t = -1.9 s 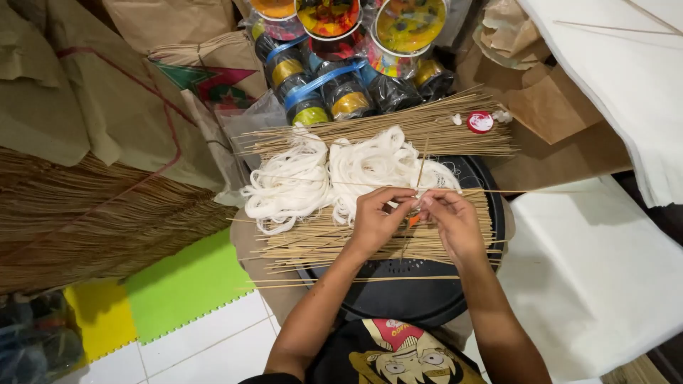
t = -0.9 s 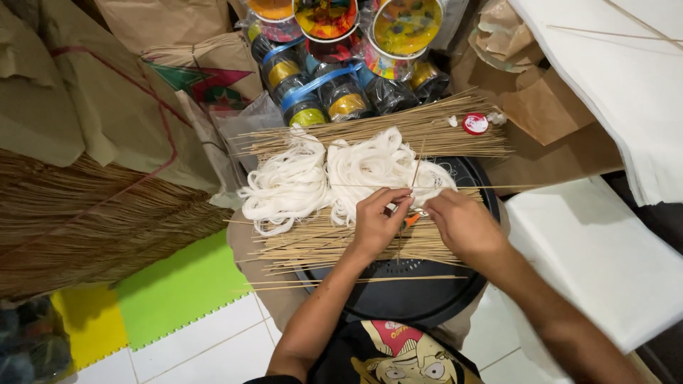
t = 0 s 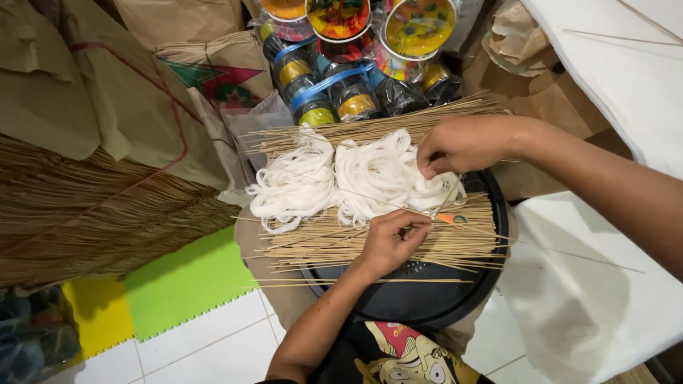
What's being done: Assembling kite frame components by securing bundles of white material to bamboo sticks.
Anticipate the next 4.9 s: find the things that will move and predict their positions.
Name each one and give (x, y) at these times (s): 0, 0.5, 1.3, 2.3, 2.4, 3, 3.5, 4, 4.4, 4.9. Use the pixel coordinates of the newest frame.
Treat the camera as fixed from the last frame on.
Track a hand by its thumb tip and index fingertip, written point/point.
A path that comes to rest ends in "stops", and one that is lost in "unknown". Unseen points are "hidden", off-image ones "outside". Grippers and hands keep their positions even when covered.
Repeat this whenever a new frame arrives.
crossed bamboo stick kite frame: (431, 219) (421, 214) (409, 200) (428, 228) (427, 232) (419, 219) (416, 213) (415, 210) stops
left hand: (428, 228)/(432, 221) (420, 225)/(419, 220) (410, 211)/(408, 201) (426, 239)/(428, 233) (423, 239)/(427, 234) (420, 231)/(418, 224) (417, 221)/(416, 218) (415, 214)/(415, 215) stops
right hand: (424, 180)/(433, 178) (478, 182)/(462, 183) (409, 218)/(404, 211) (412, 196)/(417, 192) (411, 181)/(418, 176) (426, 230)/(419, 203) (412, 224)/(421, 213) (418, 226)/(418, 207) (431, 226)/(423, 220) (432, 219)/(420, 216)

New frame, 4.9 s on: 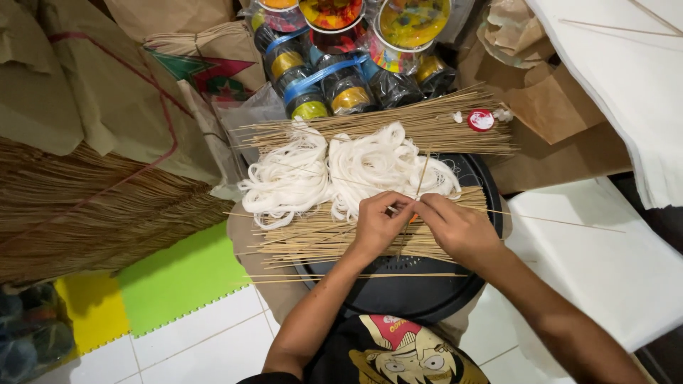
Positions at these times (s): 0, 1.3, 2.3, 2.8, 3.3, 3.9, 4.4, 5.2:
crossed bamboo stick kite frame: (415, 201) (432, 216) (412, 205) (405, 191) (415, 220) (429, 231) (407, 199) (411, 205)
left hand: (415, 205)/(415, 206) (430, 217)/(429, 216) (411, 211)/(405, 209) (406, 195)/(407, 193) (421, 227)/(420, 228) (431, 236)/(433, 236) (407, 203)/(405, 202) (415, 213)/(411, 218)
right hand: (428, 212)/(417, 209) (427, 205)/(428, 197) (423, 198)/(418, 196) (403, 207)/(404, 203) (416, 203)/(419, 207) (428, 214)/(428, 221) (414, 203)/(413, 198) (409, 196)/(407, 196)

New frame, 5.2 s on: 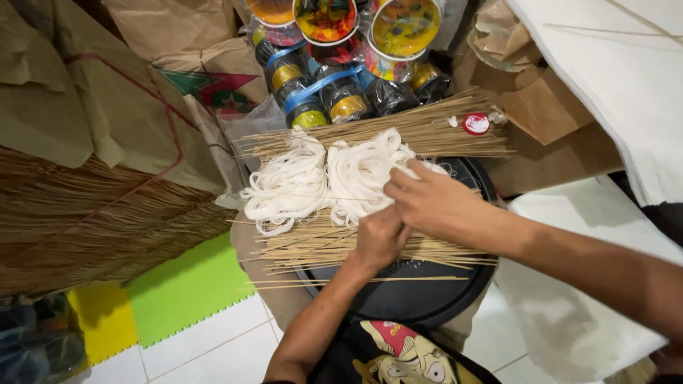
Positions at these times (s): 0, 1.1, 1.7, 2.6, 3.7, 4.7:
crossed bamboo stick kite frame: (407, 208) (419, 221) (414, 222) (412, 224) (411, 211) (408, 210)
left hand: (410, 216)/(407, 220) (419, 227)/(419, 226) (421, 234)/(422, 230) (418, 232)/(418, 232) (411, 216)/(412, 216) (407, 216)/(409, 217)
right hand: (403, 198)/(401, 199) (430, 217)/(428, 223) (414, 222)/(395, 222) (402, 221)/(404, 223) (412, 207)/(413, 209) (402, 208)/(400, 206)

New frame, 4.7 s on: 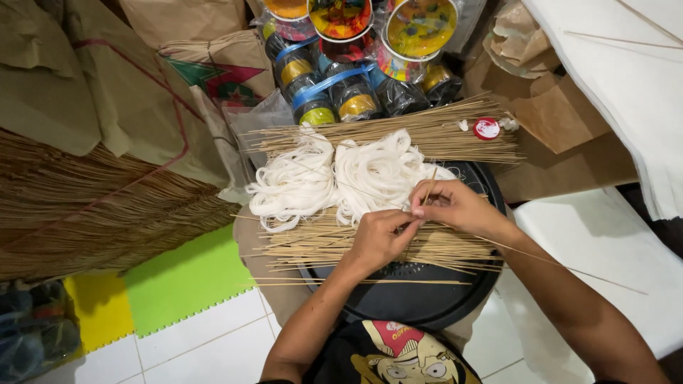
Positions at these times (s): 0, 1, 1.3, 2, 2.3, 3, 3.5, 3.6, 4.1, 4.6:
crossed bamboo stick kite frame: (419, 215) (424, 221) (423, 223) (424, 220) (422, 215) (415, 203) (414, 200) (416, 202) stops
left hand: (418, 221)/(420, 223) (422, 226)/(424, 228) (420, 231)/(421, 231) (424, 224)/(425, 224) (421, 220)/(421, 220) (415, 211)/(415, 207) (412, 207)/(414, 202) (415, 210)/(417, 202) stops
right hand: (413, 214)/(411, 211) (424, 219)/(420, 209) (424, 222)/(419, 220) (423, 217)/(427, 215) (422, 207)/(426, 209) (421, 205)/(418, 203) (416, 201)/(418, 201) (420, 202)/(420, 201) (415, 199)/(417, 196) (417, 199)/(431, 197)

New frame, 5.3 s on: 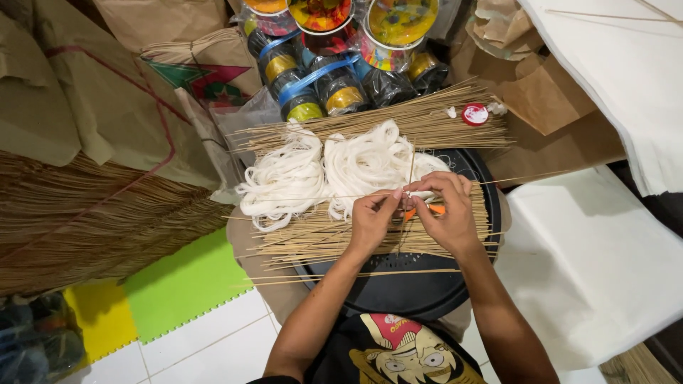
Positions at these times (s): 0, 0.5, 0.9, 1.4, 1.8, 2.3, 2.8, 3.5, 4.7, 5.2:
crossed bamboo stick kite frame: (409, 192) (408, 192) (408, 192) (409, 192) (410, 193) (411, 193) (403, 189) (391, 180) (395, 179) (398, 181)
left hand: (400, 192)/(406, 196) (403, 195)/(407, 196) (406, 195)/(407, 194) (410, 221)/(406, 218) (401, 198)/(408, 196) (403, 197)/(405, 197) (392, 192)/(398, 191) (374, 184)/(387, 183) (375, 185)/(390, 181) (377, 188)/(395, 183)
right hand: (414, 195)/(421, 191) (411, 194)/(422, 191) (411, 195)/(424, 192) (410, 195)/(424, 190) (412, 196)/(427, 189) (411, 197)/(426, 191) (446, 202)/(456, 194) (471, 130)/(488, 112) (471, 173)/(481, 163) (405, 203)/(406, 185)

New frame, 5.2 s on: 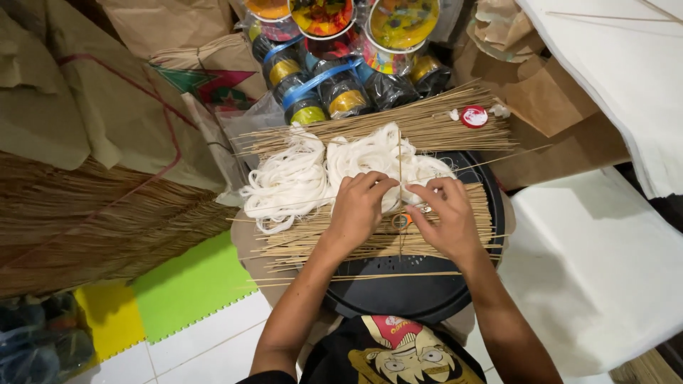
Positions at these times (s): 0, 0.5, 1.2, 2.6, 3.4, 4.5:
right hand: (407, 205)/(408, 187) (405, 205)/(401, 186) (408, 191)/(406, 187) (409, 212)/(405, 192) (421, 211)/(418, 200) (427, 213)/(407, 189)

